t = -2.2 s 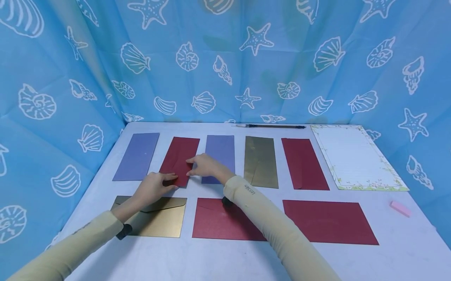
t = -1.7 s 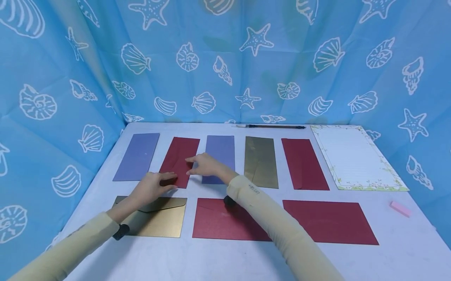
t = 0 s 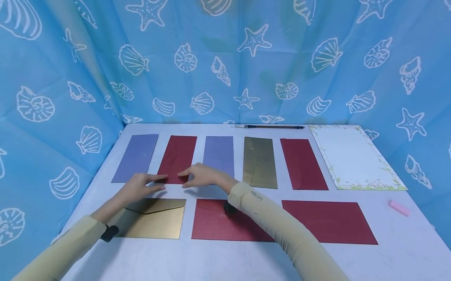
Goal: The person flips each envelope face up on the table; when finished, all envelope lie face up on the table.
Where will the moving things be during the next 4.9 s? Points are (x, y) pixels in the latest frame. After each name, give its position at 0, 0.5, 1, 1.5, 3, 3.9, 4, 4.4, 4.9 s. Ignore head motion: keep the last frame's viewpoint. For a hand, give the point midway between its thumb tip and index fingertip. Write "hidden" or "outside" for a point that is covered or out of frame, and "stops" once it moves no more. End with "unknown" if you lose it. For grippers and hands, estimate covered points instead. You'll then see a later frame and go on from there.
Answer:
purple envelope: (136, 158) (136, 158) (136, 158) (136, 157) (138, 148) (151, 147) (151, 147) (146, 146) (138, 154)
left hand: (173, 180) (148, 174) (126, 171) (126, 177) (133, 158) (150, 163) (150, 163) (148, 165) (142, 173)
right hand: (185, 180) (170, 177) (153, 175) (147, 182) (152, 183) (147, 148) (147, 149) (147, 151) (145, 160)

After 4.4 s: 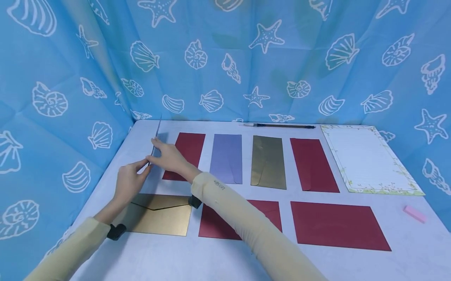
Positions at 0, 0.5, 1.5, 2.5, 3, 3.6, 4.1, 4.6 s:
purple envelope: (155, 143) (147, 151) (148, 158) (148, 158) (148, 158) (148, 155) stops
left hand: (157, 162) (151, 170) (152, 178) (144, 174) (145, 180) (148, 177) stops
right hand: (156, 148) (154, 157) (162, 170) (159, 171) (155, 184) (157, 180) stops

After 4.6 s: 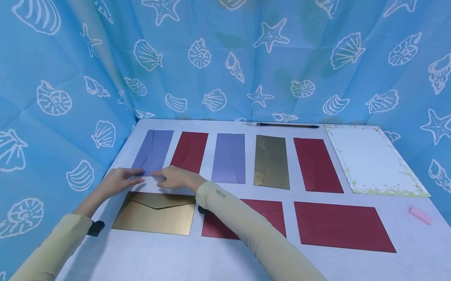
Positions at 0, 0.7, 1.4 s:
left hand: (152, 174) (152, 174) (169, 177)
right hand: (161, 177) (162, 177) (180, 178)

